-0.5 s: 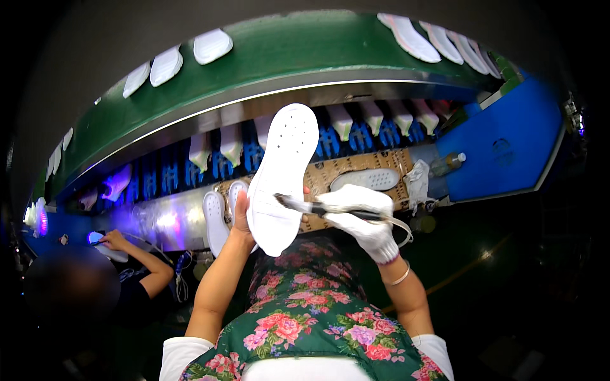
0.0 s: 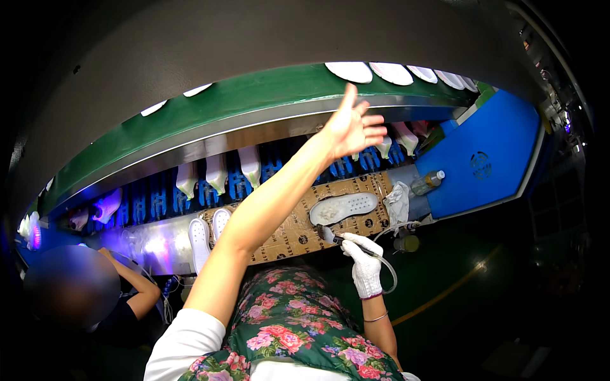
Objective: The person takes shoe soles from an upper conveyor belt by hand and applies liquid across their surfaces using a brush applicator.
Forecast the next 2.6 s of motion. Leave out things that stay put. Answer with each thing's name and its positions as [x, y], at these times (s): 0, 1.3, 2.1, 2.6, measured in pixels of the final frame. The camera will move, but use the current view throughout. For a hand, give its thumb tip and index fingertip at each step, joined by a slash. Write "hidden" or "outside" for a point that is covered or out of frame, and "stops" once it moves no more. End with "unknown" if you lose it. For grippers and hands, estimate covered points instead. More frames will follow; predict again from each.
white perforated shoe sole: [349, 70] [255, 275] [244, 255] [225, 255]
brush applicator with hose: [341, 241] [236, 255] [231, 243] [209, 264]
left hand: [351, 81]/[366, 102] [216, 249]/[242, 238] [212, 252]/[253, 229] [194, 251]/[233, 230]
right hand: [346, 243]/[347, 234] [252, 262]/[247, 248] [239, 252]/[225, 246] [228, 269]/[213, 264]

